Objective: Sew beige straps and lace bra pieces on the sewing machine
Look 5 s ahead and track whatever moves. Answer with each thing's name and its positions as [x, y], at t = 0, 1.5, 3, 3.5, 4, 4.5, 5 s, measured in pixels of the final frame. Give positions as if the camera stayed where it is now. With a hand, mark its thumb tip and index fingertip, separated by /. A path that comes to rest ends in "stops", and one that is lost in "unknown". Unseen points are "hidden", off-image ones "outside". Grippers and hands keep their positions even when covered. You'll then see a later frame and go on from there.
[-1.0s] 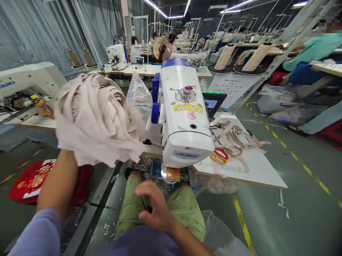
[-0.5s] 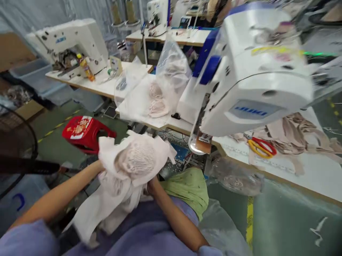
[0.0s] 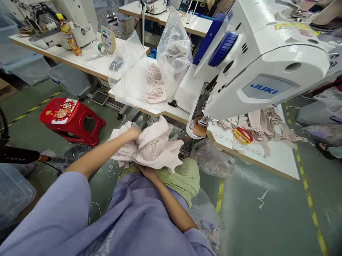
bundle of beige lace bra pieces: [147, 146] [142, 145] [150, 144] [190, 128] [186, 132] stops
clear plastic bag: [150, 68] [148, 64] [154, 55] [168, 61] stops
beige lace bra piece: hidden hidden hidden hidden [204, 160] [202, 140] [199, 137]
left hand: [146, 137]/[144, 133] [153, 51]/[151, 55] [174, 45]/[169, 49] unknown
right hand: [138, 164]/[139, 162] [150, 165]/[155, 149] [170, 163]/[168, 161] [179, 149]/[177, 138] [206, 159]/[205, 154] [211, 130]/[208, 138] [210, 125]/[206, 130]

